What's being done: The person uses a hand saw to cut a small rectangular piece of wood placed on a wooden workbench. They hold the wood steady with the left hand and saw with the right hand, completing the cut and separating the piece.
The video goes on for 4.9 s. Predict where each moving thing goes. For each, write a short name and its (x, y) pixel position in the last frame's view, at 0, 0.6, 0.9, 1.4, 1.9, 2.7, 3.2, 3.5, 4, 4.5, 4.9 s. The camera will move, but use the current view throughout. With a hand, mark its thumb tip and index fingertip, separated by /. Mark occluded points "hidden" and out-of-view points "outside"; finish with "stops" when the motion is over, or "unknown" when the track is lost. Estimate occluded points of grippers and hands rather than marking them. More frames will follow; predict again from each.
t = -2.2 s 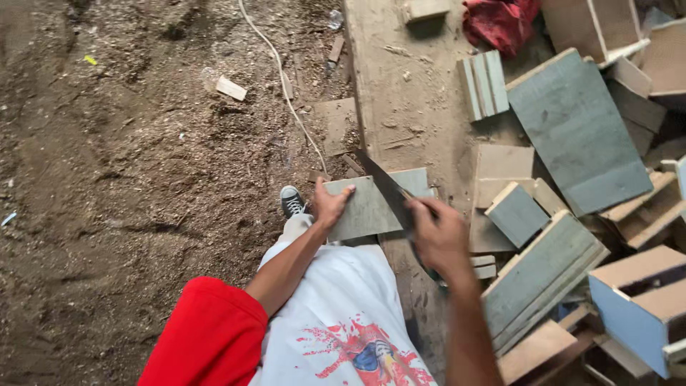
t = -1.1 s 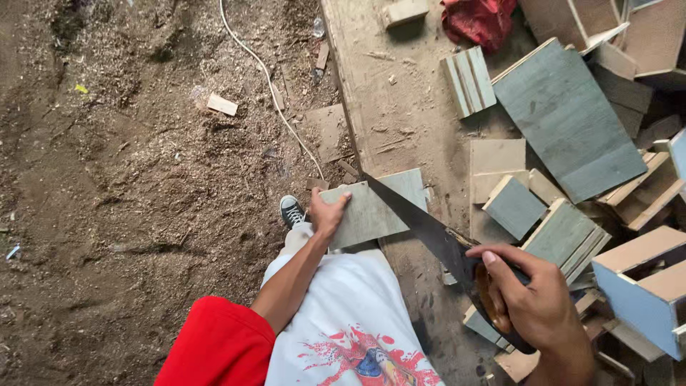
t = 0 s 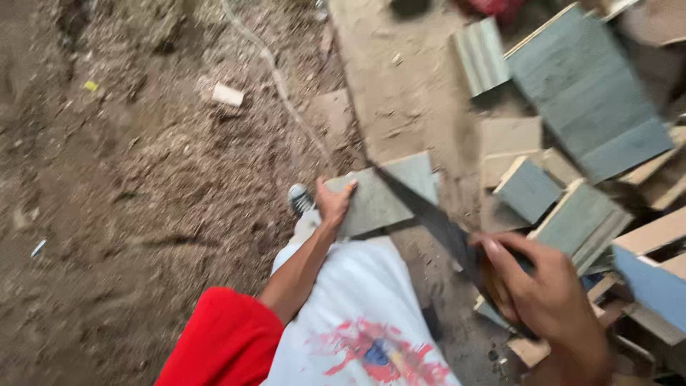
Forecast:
hand saw with black handle: (446, 234) (442, 233) (385, 181) (396, 198) (447, 227) (374, 175) (395, 193) (404, 205) (395, 192) (385, 185) (407, 205)
left hand: (356, 184)/(328, 180) (354, 186)/(330, 182) (353, 186)/(331, 184) (354, 192)/(327, 188) (354, 194)/(328, 195) (363, 203)/(344, 194) (363, 203)/(345, 194) (363, 202)/(346, 194) (364, 201)/(343, 196) stops
right hand: (478, 238)/(464, 240) (480, 248)/(463, 248) (409, 191)/(403, 188) (421, 209)/(414, 206) (489, 238)/(474, 244) (392, 186)/(389, 184) (418, 199)/(412, 198) (427, 204)/(420, 200) (415, 190)/(408, 192) (399, 183)/(395, 182) (428, 207)/(418, 210)

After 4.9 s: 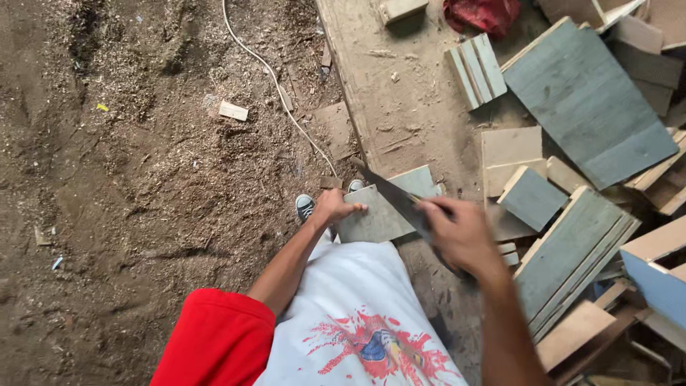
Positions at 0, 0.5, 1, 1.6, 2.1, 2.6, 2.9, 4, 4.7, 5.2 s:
hand saw with black handle: (407, 208) (410, 215) (409, 210) (379, 182) (396, 202) (410, 216) (386, 193) (399, 201) (444, 228) (383, 181)
left hand: (367, 209)/(345, 204) (367, 208)/(345, 202) (365, 206)/(342, 202) (363, 202)/(341, 198) (362, 201)/(339, 199) (364, 203)/(340, 201) (365, 202)/(340, 200) (364, 200)/(343, 193) (362, 200)/(341, 197) (354, 191)/(338, 187)
right hand: (428, 209)/(419, 212) (442, 217)/(431, 222) (420, 202)/(417, 201) (394, 191)/(392, 189) (412, 204)/(410, 205) (427, 209)/(419, 212) (403, 197)/(402, 198) (417, 204)/(412, 206) (472, 223)/(457, 231) (394, 195)/(408, 176)

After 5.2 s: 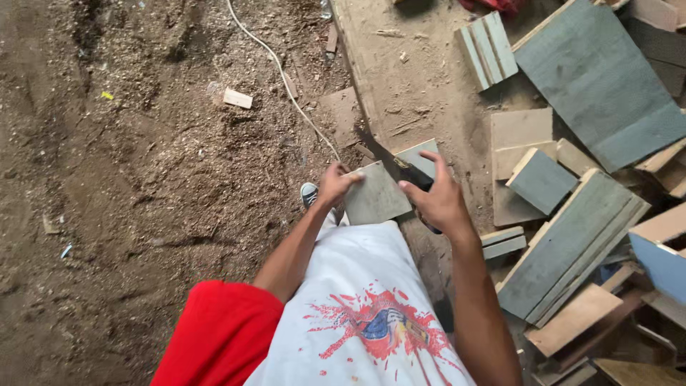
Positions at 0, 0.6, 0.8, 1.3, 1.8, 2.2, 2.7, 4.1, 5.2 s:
hand saw with black handle: (393, 165) (397, 176) (394, 174) (389, 177) (393, 183) (395, 199) (414, 236) (389, 175) (398, 183)
right hand: (405, 180)/(418, 161) (414, 204)/(423, 218) (414, 204)/(421, 215) (404, 210)/(412, 218) (409, 231)/(421, 248) (410, 254)/(419, 265) (428, 294)/(434, 305) (401, 228)/(409, 239) (410, 236)/(420, 246)

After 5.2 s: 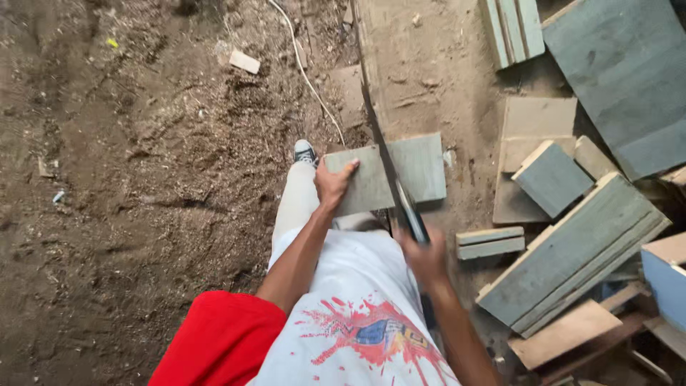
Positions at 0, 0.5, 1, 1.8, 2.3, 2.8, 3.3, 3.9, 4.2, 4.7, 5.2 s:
hand saw with black handle: (391, 177) (414, 225) (391, 167) (387, 150) (389, 153) (391, 155) (381, 151) (409, 140) (473, 121) (479, 133) (474, 148)
small grey rectangular wooden board: (381, 176) (380, 181) (380, 184) (375, 183) (376, 181) (380, 177) (379, 179) (383, 173) (395, 151) (401, 153) (402, 162)
left hand: (356, 165)/(338, 162) (354, 166)/(333, 163) (359, 166)/(338, 163) (353, 168)/(335, 165) (355, 164)/(326, 160) (356, 166)/(337, 164) (356, 166)/(337, 165) (335, 146)/(328, 161) (353, 144)/(335, 154) (359, 172)/(353, 158) (387, 175)/(381, 163)
right hand: (397, 235)/(406, 247) (427, 288)/(441, 302) (407, 207)/(424, 184) (395, 159)/(404, 148) (403, 160)/(412, 144) (406, 177)/(415, 162) (402, 194)/(412, 183) (434, 220)/(461, 208) (476, 234)/(513, 229) (478, 222)/(512, 219) (474, 231)/(506, 227)

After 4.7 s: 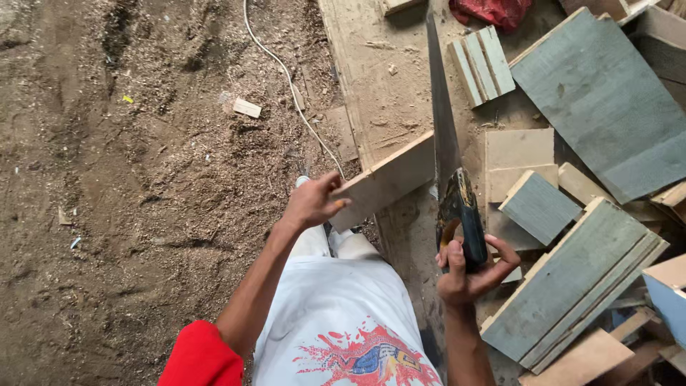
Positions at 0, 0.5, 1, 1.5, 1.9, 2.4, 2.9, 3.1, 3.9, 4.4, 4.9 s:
hand saw with black handle: (448, 159) (445, 172) (474, 159) (478, 160) (501, 161) (513, 157) (499, 160) (499, 161) (502, 154) (435, 183) (421, 180)
small grey rectangular wooden board: (386, 181) (388, 190) (407, 174) (354, 101) (394, 85) (398, 145) (390, 189) (332, 155) (405, 128) (377, 187) (372, 189)
left hand: (347, 201)/(341, 189) (375, 203)/(369, 192) (392, 173)/(386, 172) (364, 101)/(356, 109) (381, 102)/(388, 91) (380, 151)/(388, 145) (370, 182)/(388, 188) (315, 155)/(331, 160) (387, 129)/(380, 132) (365, 171)/(359, 159) (338, 188)/(327, 184)
right hand: (456, 242)/(489, 238) (454, 251)/(484, 246) (481, 255)/(513, 253) (483, 261)/(515, 260) (499, 266)/(535, 268) (509, 264)/(543, 268) (503, 265)/(538, 269) (501, 268)/(536, 272) (505, 257)/(538, 259) (448, 249)/(485, 236) (439, 246)/(464, 220)

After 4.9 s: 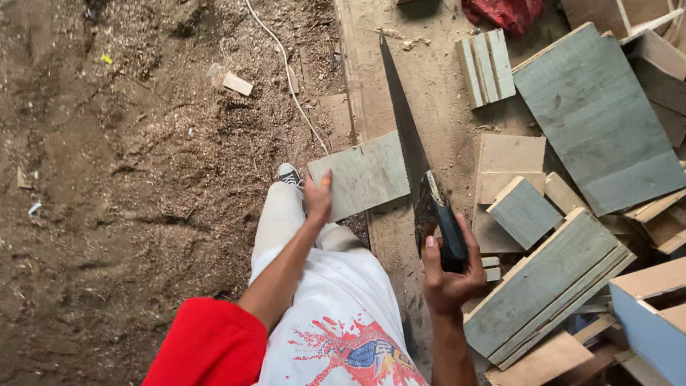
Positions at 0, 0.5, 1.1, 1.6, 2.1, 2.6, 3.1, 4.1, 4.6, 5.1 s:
hand saw with black handle: (419, 172) (438, 165) (450, 152) (444, 156) (474, 153) (457, 154) (367, 186) (358, 184) (362, 187) (368, 189)
small grey rectangular wooden board: (362, 177) (303, 183) (306, 187) (393, 179) (345, 190) (364, 195) (358, 193) (357, 197) (360, 200) (361, 200)
left hand: (328, 173)/(316, 168) (256, 168)/(256, 171) (258, 169)/(260, 172) (352, 166)/(345, 168) (301, 177)/(297, 178) (327, 182)/(320, 184) (324, 186)/(316, 180) (324, 190)/(317, 184) stops
right hand: (431, 240)/(458, 216) (451, 244)/(484, 220) (462, 243)/(495, 220) (460, 248)/(494, 225) (482, 246)/(519, 223) (466, 253)/(500, 231) (381, 242)/(392, 225) (376, 240)/(385, 224) (379, 244)/(387, 228) (385, 250)/(394, 234)

